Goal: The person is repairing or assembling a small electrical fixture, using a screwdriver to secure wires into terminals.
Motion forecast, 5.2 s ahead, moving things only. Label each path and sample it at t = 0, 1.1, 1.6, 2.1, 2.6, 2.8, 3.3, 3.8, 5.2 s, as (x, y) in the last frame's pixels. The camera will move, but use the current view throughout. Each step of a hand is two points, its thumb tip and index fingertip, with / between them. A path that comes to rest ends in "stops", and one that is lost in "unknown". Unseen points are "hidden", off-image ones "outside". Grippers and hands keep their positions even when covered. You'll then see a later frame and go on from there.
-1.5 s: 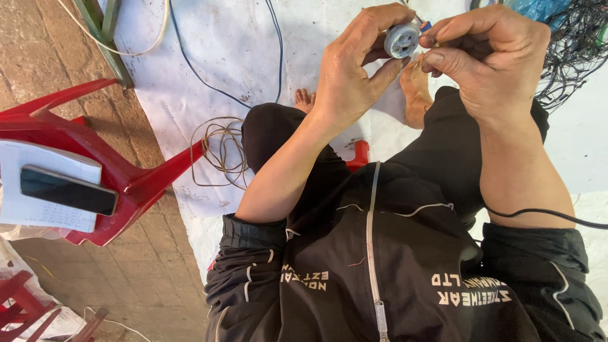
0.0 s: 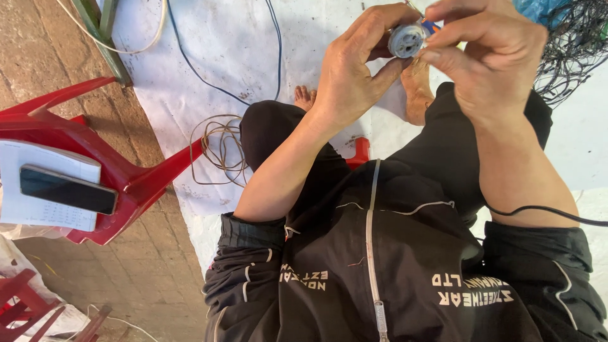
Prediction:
round white lamp socket: (407, 41) (406, 42) (409, 44) (408, 52) (388, 50) (382, 62) (363, 56) (357, 46) (367, 45)
small metal terminal pin: hidden hidden hidden hidden hidden hidden hidden outside (372, 52)
left hand: (409, 56)/(415, 22) (414, 56)/(416, 22) (414, 58)/(417, 28) (410, 58)/(423, 34) (398, 62)/(394, 26) (391, 76)/(384, 38) (372, 63)/(365, 39) (367, 57)/(359, 28) (375, 60)/(368, 26)
right hand: (413, 46)/(430, 43) (422, 29)/(426, 46) (442, 20)/(435, 36) (419, 45)/(424, 43) outside/(486, 2) (406, 49)/(400, 44) (354, 33)/(361, 26) outside (376, 49)/(378, 50)

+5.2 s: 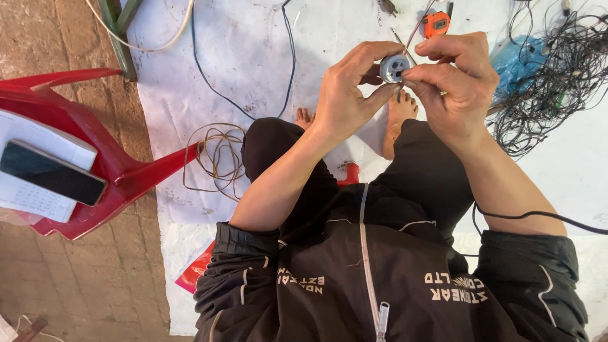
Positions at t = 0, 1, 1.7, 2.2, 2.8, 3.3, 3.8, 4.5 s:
round white lamp socket: (395, 68) (398, 70) (397, 70) (401, 72) (397, 71) (401, 73) (370, 71) (353, 68)
small dark metal contact: (371, 75) (371, 75) (371, 75) (371, 75) (371, 75) (371, 75) (371, 75) (359, 94)
left hand: (399, 83)/(401, 52) (402, 84)/(402, 54) (397, 84)/(401, 55) (403, 86)/(404, 55) (406, 81)/(399, 54) (403, 80)/(405, 58) (381, 86)/(377, 50) (359, 83)/(354, 52)
right hand: (405, 72)/(405, 73) (405, 74)/(415, 64) (409, 69)/(409, 74) (408, 78)/(412, 77) (418, 81)/(423, 71) (404, 80)/(410, 57) (400, 79)/(397, 71) (361, 93)/(361, 92)

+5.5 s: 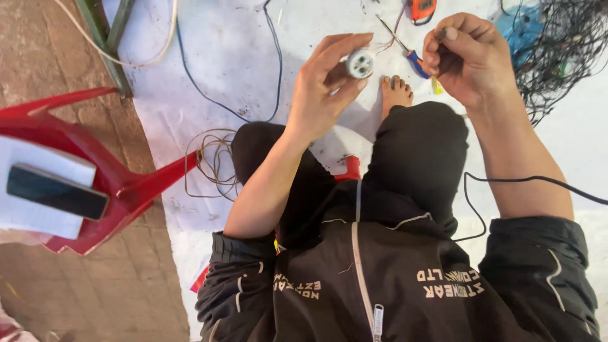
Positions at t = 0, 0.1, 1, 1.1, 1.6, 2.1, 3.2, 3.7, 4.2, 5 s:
small dark metal contact: (442, 35) (403, 84) (329, 70) (327, 67) (336, 62) (348, 66) (375, 69) (391, 64) (368, 72) (352, 68)
right hand: (444, 31)/(441, 37) (434, 36)/(435, 41) (369, 51)/(377, 55) (372, 49)/(374, 53) (380, 51)/(378, 48) (376, 51)/(382, 51) (371, 66)/(369, 55) (389, 63)/(387, 50) (380, 64)/(373, 58) (371, 56)/(369, 51)

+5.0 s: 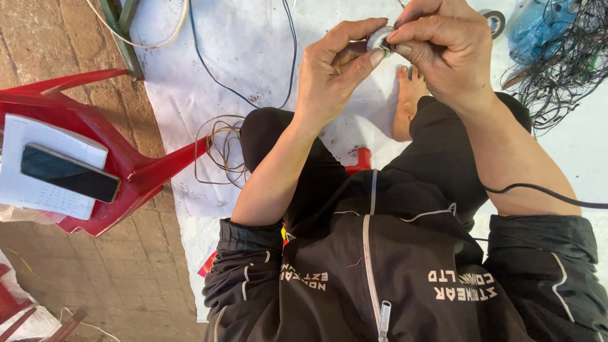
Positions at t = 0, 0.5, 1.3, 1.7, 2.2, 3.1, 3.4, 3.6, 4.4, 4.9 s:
round white lamp socket: (381, 42) (378, 43) (370, 50) (365, 49) (362, 46) (360, 44) (362, 45) (361, 45) (354, 46) (335, 34)
left hand: (382, 55)/(381, 24) (379, 49)/(381, 29) (366, 52)/(375, 36) (361, 47)/(368, 39) (358, 45)/(366, 35) (356, 47)/(363, 35) (358, 46)/(363, 35) (359, 47)/(364, 36) (349, 49)/(349, 36) (327, 33)/(329, 26)
right hand: (392, 42)/(390, 36) (385, 40)/(391, 40) (379, 44)/(381, 41) (385, 44)/(386, 36) (365, 43)/(370, 40) (361, 45)/(367, 41) (362, 45)/(368, 42) (363, 45)/(366, 42) (398, 71)/(391, 67) (354, 72)/(357, 71)

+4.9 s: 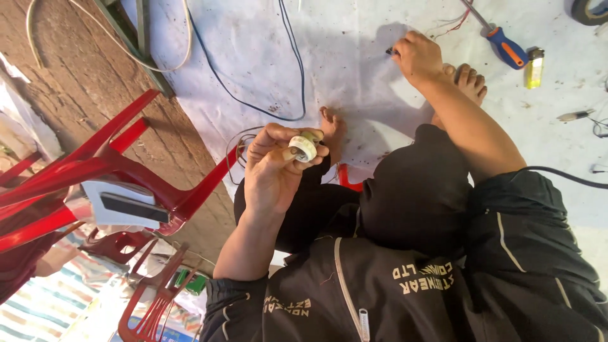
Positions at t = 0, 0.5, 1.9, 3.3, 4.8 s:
round white lamp socket: (303, 148) (303, 134) (312, 169) (320, 192) (318, 155)
small metal screw: (389, 51) (398, 94) outside (391, 172) (325, 230)
left hand: (293, 148)/(294, 141) (298, 137)/(298, 129) (309, 170)/(310, 162) (318, 195)/(315, 185) (313, 157)/(316, 138)
right hand: (393, 55)/(397, 52) (415, 46)/(412, 44) (367, 182)/(363, 171) (440, 50)/(439, 44) (368, 130)/(370, 135)

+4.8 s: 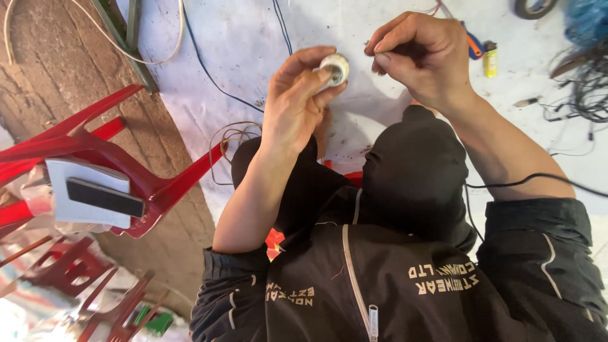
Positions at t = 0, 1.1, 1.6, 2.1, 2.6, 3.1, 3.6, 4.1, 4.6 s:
round white lamp socket: (333, 69) (338, 90) (340, 90) (348, 99) (358, 120) (354, 128) (359, 121) (358, 127) (353, 127)
small metal screw: (371, 52) (349, 94) (360, 101) (372, 108) (384, 116) (372, 117) (368, 118) (369, 123) (376, 123)
left hand: (328, 70)/(331, 52) (334, 98)/(338, 64) (336, 94)/(341, 65) (344, 104)/(351, 71) (352, 130)/(356, 95) (357, 136)/(344, 121) (370, 129)/(354, 118) (363, 128)/(357, 129) (361, 123)/(351, 129)
right hand: (377, 55)/(380, 55) (358, 85)/(342, 81) (368, 87)/(352, 80) (381, 84)/(379, 80) (381, 111)/(389, 110) (375, 111)/(370, 106) (375, 113)/(372, 109) (374, 117)/(369, 114) (369, 124)/(377, 115)

